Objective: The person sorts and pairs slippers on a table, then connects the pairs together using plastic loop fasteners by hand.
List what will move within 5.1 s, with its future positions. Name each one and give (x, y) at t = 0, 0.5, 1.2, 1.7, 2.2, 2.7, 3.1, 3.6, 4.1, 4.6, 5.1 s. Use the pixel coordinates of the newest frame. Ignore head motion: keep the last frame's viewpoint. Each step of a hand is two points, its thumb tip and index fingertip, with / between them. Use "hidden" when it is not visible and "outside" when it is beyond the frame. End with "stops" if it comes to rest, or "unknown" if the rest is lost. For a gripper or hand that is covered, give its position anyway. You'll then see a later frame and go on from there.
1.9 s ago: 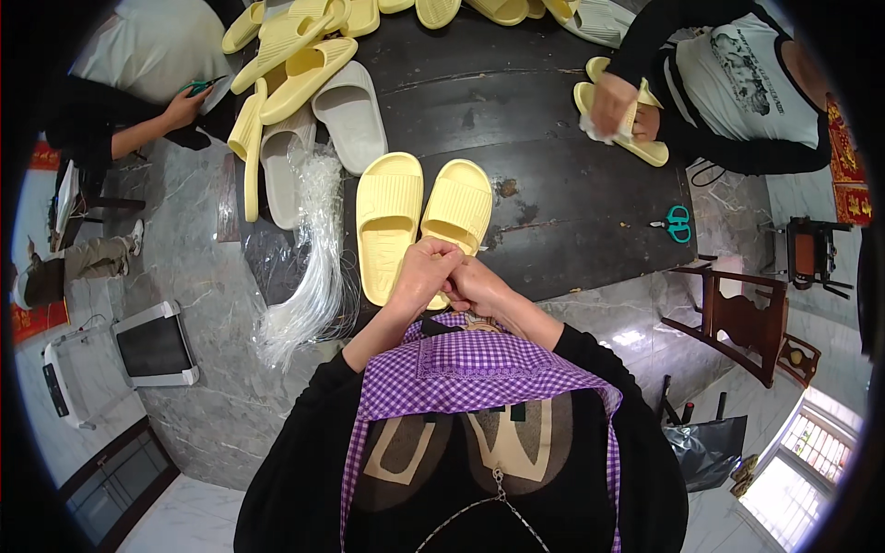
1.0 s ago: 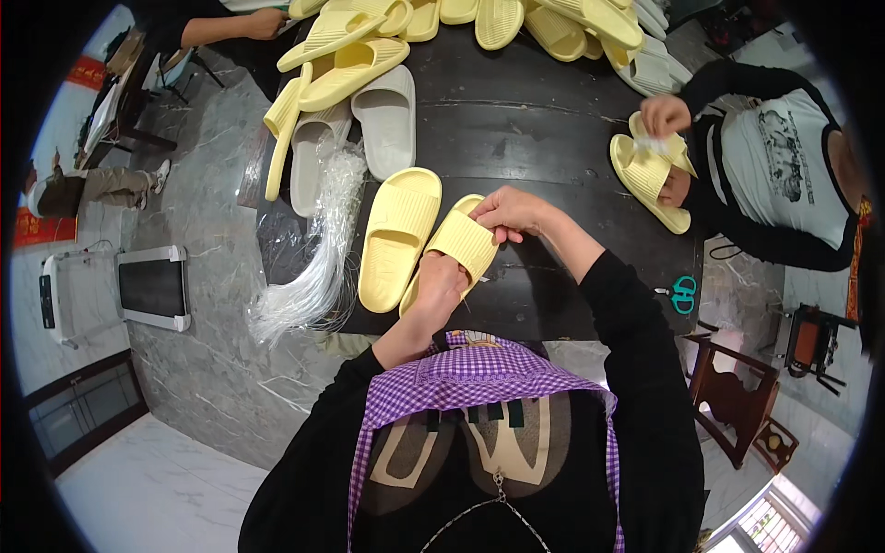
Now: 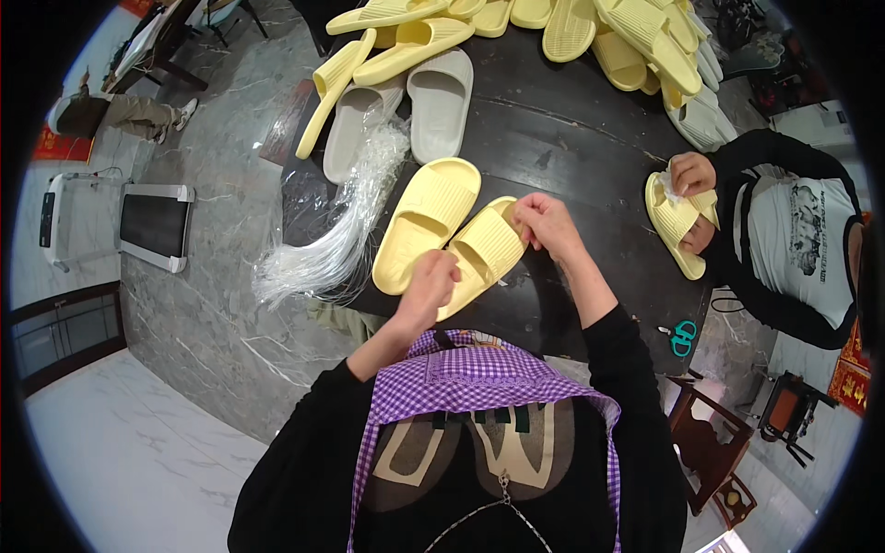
yellow slipper: (426, 223) (426, 223) (428, 220) (425, 222) (431, 223) (434, 225) (446, 239) (456, 237) (451, 239) stops
clear plastic loop fastener: (484, 238) (470, 214) (462, 214) (459, 216) (461, 219) (468, 220) (490, 184) (500, 186) (497, 188) (506, 192) (506, 190)
left hand: (453, 256)/(456, 266) (436, 221)/(441, 222) (450, 214)/(452, 207) (442, 211)/(445, 204) (451, 223)/(458, 219) (445, 230)/(450, 229) (480, 187)/(476, 180) (488, 184)/(486, 186) (489, 183)/(491, 185) (499, 189)/(499, 196) (500, 188)/(499, 198)
right hand: (515, 207)/(516, 212) (502, 174)/(500, 178) (467, 204)/(461, 210) (470, 208)/(469, 215) (469, 201)/(470, 207) (486, 190)/(486, 192) (500, 186)/(499, 185) (512, 188)/(508, 187) (504, 193)/(503, 190) (513, 194)/(513, 192) (514, 193)/(514, 192)

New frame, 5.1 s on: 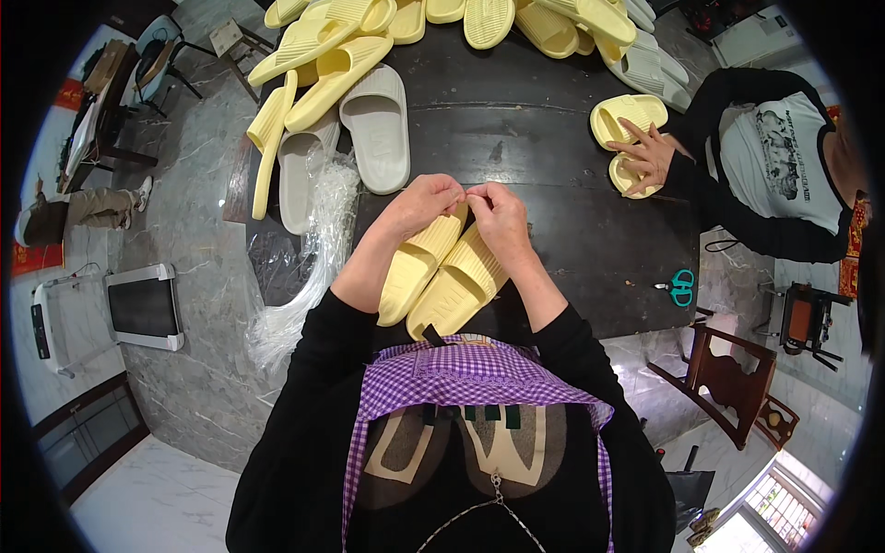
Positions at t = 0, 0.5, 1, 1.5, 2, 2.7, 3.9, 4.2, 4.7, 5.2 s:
left hand: (458, 194)/(460, 204) (458, 200)/(455, 211) (458, 193)/(462, 183) (460, 195)/(463, 187) (460, 192)/(462, 195) (457, 195)/(462, 198) (459, 207)/(463, 214) (459, 208)/(461, 212) (457, 196)/(460, 200) (460, 195)/(462, 199)

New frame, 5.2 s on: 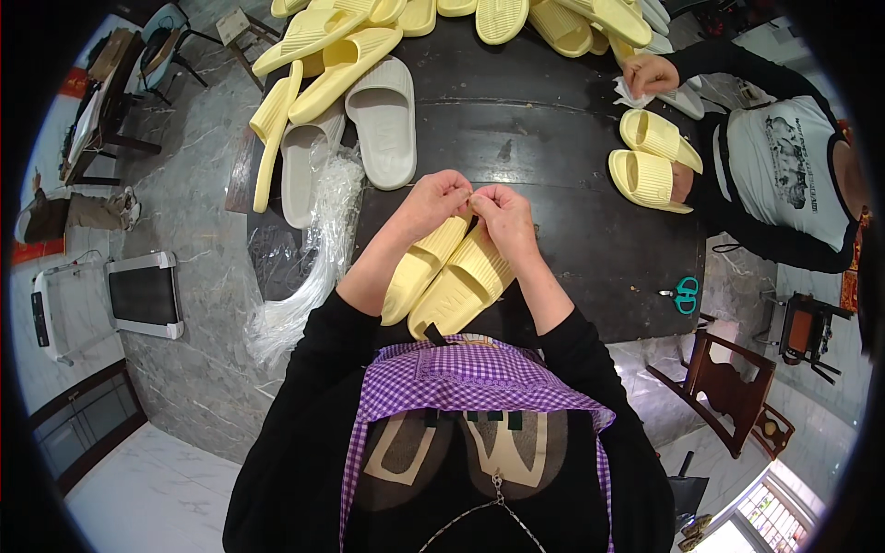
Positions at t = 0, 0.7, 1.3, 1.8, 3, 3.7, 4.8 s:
yellow slipper: (423, 260) (424, 260) (422, 261) (424, 260) (473, 138) (476, 131) (476, 131)
yellow slipper: (463, 281) (465, 280) (464, 281) (469, 278) (549, 134) stops
yellow slipper: (274, 133) (274, 133) (274, 133) (274, 133) (274, 133) (279, 130) (442, 260)
yellow slipper: (344, 73) (344, 73) (344, 73) (344, 73) (344, 73) (384, 83) (498, 261)
clear plastic loop fastener: (472, 195) (474, 197) (474, 199) (481, 193) (521, 81) hidden hidden
left hand: (466, 192)/(468, 197) (467, 194)/(468, 198) (469, 202)/(470, 205) (468, 194)/(475, 193) (365, 297)/(324, 262) (291, 112)/(280, 123) (361, 304)/(358, 293)
right hand: (471, 198)/(470, 202) (476, 201)/(479, 198) (474, 198)/(481, 193) (492, 196)/(495, 191) (520, 78)/(524, 72) (409, 62)/(415, 40) (538, 254)/(545, 230)

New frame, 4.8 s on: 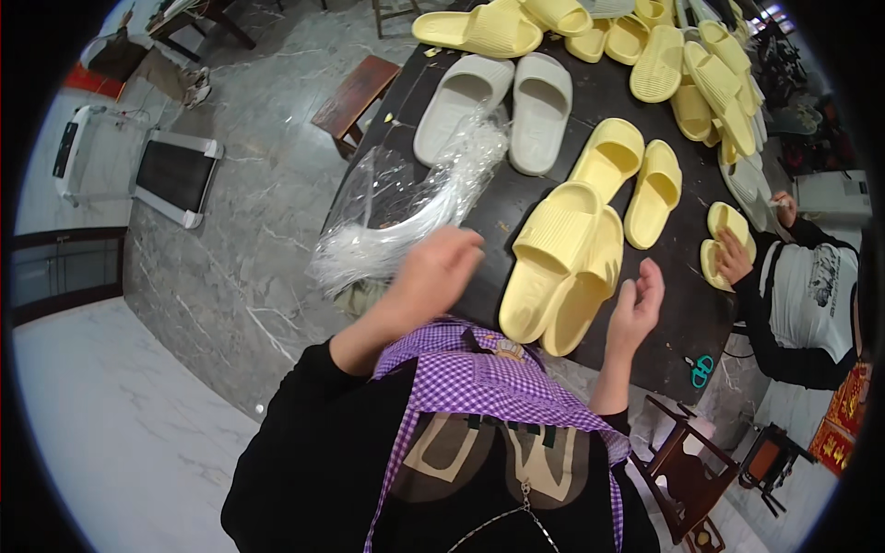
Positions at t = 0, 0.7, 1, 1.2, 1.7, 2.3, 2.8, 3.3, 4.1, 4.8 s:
clear plastic loop fastener: hidden hidden (414, 198) (479, 164) (553, 260) (572, 296) (583, 279) (599, 290) (569, 292) (587, 256)
left hand: (472, 256)/(473, 245) (401, 228)/(387, 202) (420, 237)/(408, 207) (420, 239)/(410, 210) (522, 284)/(535, 262) (570, 287)/(574, 290) (527, 231)/(535, 238) (546, 255)/(552, 263) (543, 265)/(546, 274) (620, 219)/(609, 219)
right hand: (623, 282)/(636, 265) (419, 200)/(414, 198) (428, 187)/(422, 188) (509, 128)/(499, 125) (571, 266)/(559, 266) (568, 305)/(559, 304) (625, 319)/(620, 317) (653, 326)/(648, 327) (605, 310)/(600, 309) (586, 276)/(582, 275)

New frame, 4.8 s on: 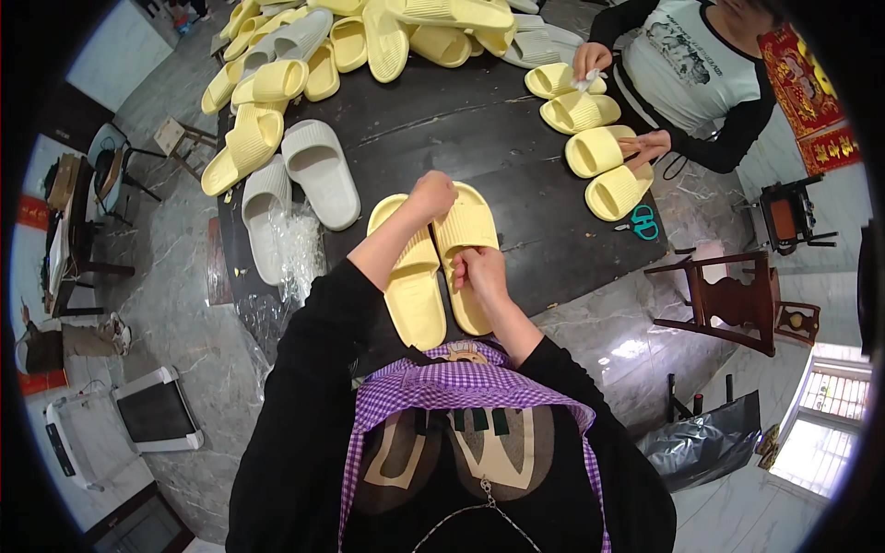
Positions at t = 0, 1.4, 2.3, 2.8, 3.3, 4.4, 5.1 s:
yellow slipper: (408, 272) (408, 272) (408, 272) (400, 258) (399, 257) (400, 266) (403, 270)
yellow slipper: (467, 252) (482, 262) (469, 261) stops
clear plastic loop fastener: (452, 238) (471, 241) (447, 280) (425, 241) (429, 249) hidden hidden
left hand: (454, 185)/(446, 194) (448, 211)/(452, 206) (418, 278)/(427, 275) (408, 252)/(415, 248) (402, 228)/(409, 227) (416, 217)/(421, 210) (425, 231)/(431, 230)
right hand: (463, 254)/(458, 256) (498, 261)/(491, 257) (440, 201)/(440, 207) (403, 211)/(403, 215) (409, 220)/(406, 226) (420, 234)/(414, 243) (429, 237)/(423, 243)

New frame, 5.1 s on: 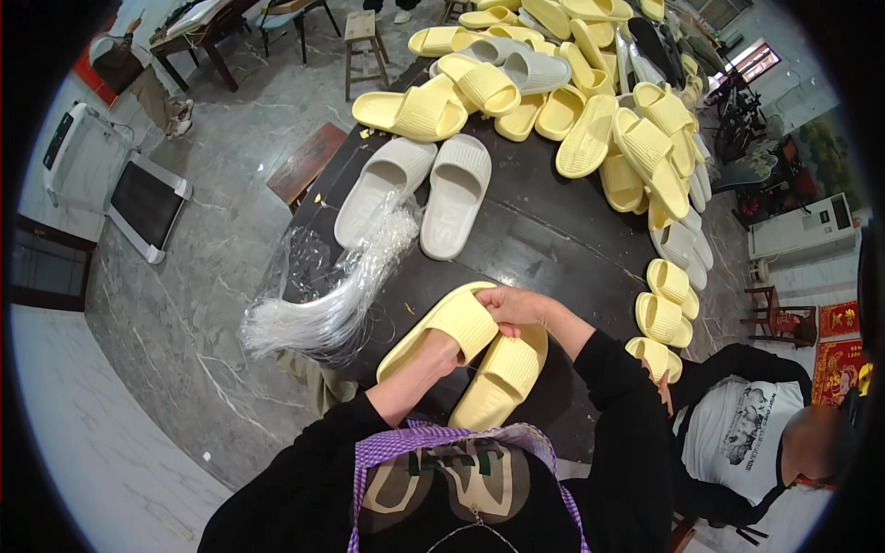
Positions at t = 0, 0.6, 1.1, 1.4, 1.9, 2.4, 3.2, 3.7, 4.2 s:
yellow slipper: (448, 329) (449, 329) (447, 342) (443, 344) (444, 348) (445, 347) (442, 335) stops
left hand: (487, 312)/(491, 314) (478, 307)/(482, 305) (474, 322)/(483, 320) (468, 331)/(473, 326) (467, 332)/(471, 323) (460, 367)/(466, 358) (452, 336)/(458, 334) (451, 340)/(458, 332) (463, 328)/(464, 319)
right hand: (486, 321)/(478, 320) (483, 319)/(470, 320) (479, 325)/(470, 329) (475, 326)/(466, 330) (477, 331)/(471, 335) (478, 329)/(479, 333) (484, 311)/(484, 308) (490, 296)/(485, 300) (486, 313)/(480, 316)

